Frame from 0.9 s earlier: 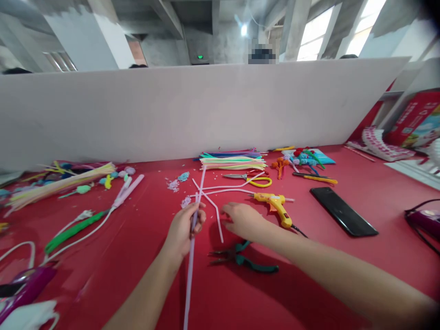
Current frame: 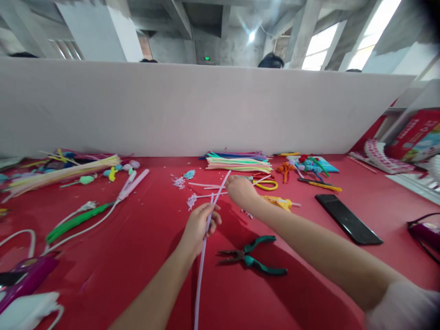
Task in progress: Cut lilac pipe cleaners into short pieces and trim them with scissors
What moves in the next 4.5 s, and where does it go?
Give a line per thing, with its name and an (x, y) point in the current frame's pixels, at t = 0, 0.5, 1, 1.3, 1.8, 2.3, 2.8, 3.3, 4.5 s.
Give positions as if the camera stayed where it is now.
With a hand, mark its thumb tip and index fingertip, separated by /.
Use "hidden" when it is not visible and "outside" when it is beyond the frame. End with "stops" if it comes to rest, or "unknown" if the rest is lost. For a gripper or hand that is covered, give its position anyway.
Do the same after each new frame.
pair of long lilac pipe cleaners: (205, 241) (215, 251) (220, 265) (219, 273) (213, 273) (221, 262) (238, 226) (238, 222) (231, 241)
bent lilac pipe cleaner: (225, 187) (238, 187) stops
left hand: (216, 205)/(219, 210) (235, 218)/(237, 226) (245, 223)/(245, 240) (247, 225)/(247, 242) (249, 228)/(251, 242) (251, 236)/(255, 242) (231, 240)/(241, 244) (241, 226)/(240, 234) (232, 237)/(241, 229)
right hand: (225, 194)/(225, 187) (257, 200)/(253, 204) (249, 220)/(250, 224) (250, 219)/(251, 224) (251, 220)/(253, 226) (264, 209)/(268, 213) (286, 190)/(292, 198) (285, 191)/(289, 199) (276, 196)/(279, 203)

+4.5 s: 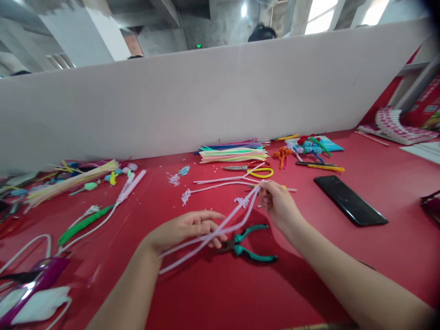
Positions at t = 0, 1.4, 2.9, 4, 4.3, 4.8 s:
pair of long lilac pipe cleaners: (214, 235) (184, 260) (168, 241) (177, 239) stops
left hand: (214, 231)/(226, 221) (232, 216)/(233, 230) (212, 206)/(215, 211) (221, 211)/(222, 215) stops
right hand: (262, 184)/(266, 192) (237, 207)/(234, 211) (234, 224)/(225, 224) (270, 213)/(267, 215) (264, 169)/(264, 169) (257, 172)/(257, 170)

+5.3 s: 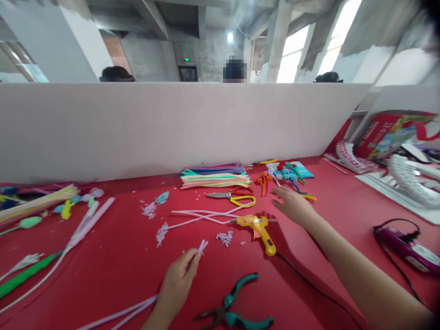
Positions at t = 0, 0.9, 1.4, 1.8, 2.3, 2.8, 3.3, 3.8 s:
pair of long lilac pipe cleaners: (148, 303) (160, 295) (160, 294) (159, 296) (159, 294) stops
black smartphone: (320, 229) (317, 225) (321, 226) (321, 218) (302, 212) stops
right hand: (275, 201)/(273, 196) (315, 236)/(328, 215) (327, 231)/(325, 220) (328, 220)/(320, 221) (312, 221)/(299, 205) (311, 225)/(300, 206) (308, 234)/(300, 207) (308, 232)/(300, 207)

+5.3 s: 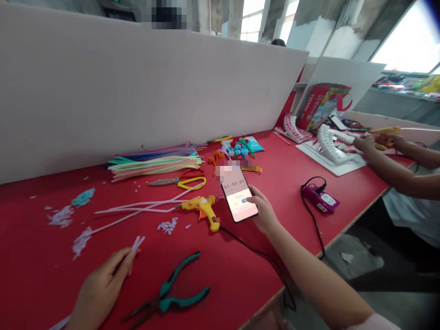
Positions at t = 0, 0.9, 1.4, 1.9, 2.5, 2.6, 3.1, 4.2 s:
pair of long lilac pipe cleaners: (68, 319) outside outside outside (59, 328) (61, 326) (64, 323) (64, 324)
black smartphone: (239, 193) (211, 208) (189, 228) (190, 219) (207, 220) (208, 219) (211, 219) (213, 217)
left hand: (135, 257)/(134, 254) (127, 262)/(139, 257) (128, 262)/(139, 260) (131, 260)/(139, 255) (136, 258)/(139, 255) stops
right hand: (248, 201)/(243, 186) (228, 190)/(215, 191) (217, 202)/(199, 203) (215, 204)/(201, 199) (220, 212)/(213, 204) (221, 213)/(214, 203) (224, 206)/(214, 205) (222, 209)/(214, 203)

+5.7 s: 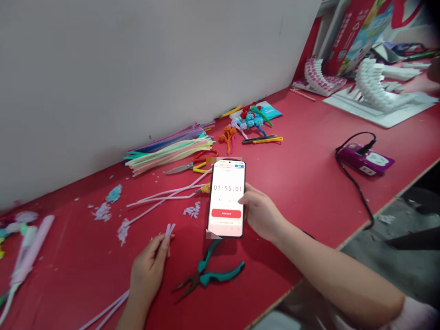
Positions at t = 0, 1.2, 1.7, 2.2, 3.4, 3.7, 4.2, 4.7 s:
pair of long lilac pipe cleaners: (122, 299) (121, 301) outside outside outside outside outside (115, 314)
black smartphone: (227, 199) (279, 173) (281, 176) (277, 177) stops
teal-handled pliers: (204, 274) (204, 274) (204, 274) (205, 276) (174, 181) (175, 176) stops
left hand: (169, 242)/(172, 242) (168, 242)/(171, 236) (157, 246)/(168, 247) (159, 240)/(171, 242) (149, 240)/(161, 243) (153, 242)/(164, 244) (165, 251)/(169, 268) (132, 204)/(142, 192)
right hand: (241, 203)/(230, 182) (279, 153)/(270, 162) (272, 162)/(273, 161) (212, 288)/(199, 262) (167, 186)/(165, 177) (170, 183)/(168, 173) (172, 244)/(165, 249) (178, 258)/(173, 264)

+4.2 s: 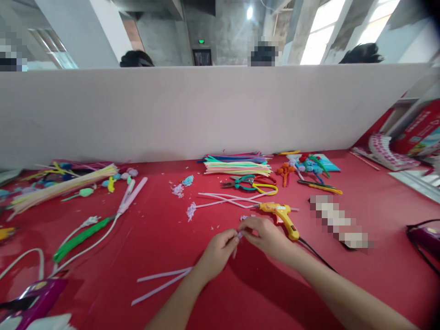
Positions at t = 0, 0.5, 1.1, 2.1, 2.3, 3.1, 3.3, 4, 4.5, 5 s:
pair of long lilac pipe cleaners: (189, 270) (202, 261) (198, 265) (194, 283) (195, 269) (217, 254) (213, 256) (195, 269) (196, 268) (200, 268)
red and yellow scissors: (255, 185) (255, 185) (255, 185) (255, 185) (255, 185) (255, 185) (255, 185) (257, 184) (280, 165) (250, 204)
left hand: (239, 234)/(236, 250) (222, 190)/(225, 184) (220, 188)/(213, 178) (239, 236)/(239, 249) (237, 219)/(238, 225) (259, 215)/(260, 218) (253, 216)/(254, 219) (239, 224)/(240, 234) (241, 225)/(241, 234) (246, 225)/(242, 231)
right hand: (245, 232)/(238, 233) (246, 246)/(241, 248) (246, 254)/(238, 257) (255, 232)/(249, 233) (274, 209)/(268, 208) (291, 212)/(297, 215) (292, 210)/(299, 214) (262, 184)/(262, 178) (283, 168)/(282, 166) (255, 222)/(258, 220)

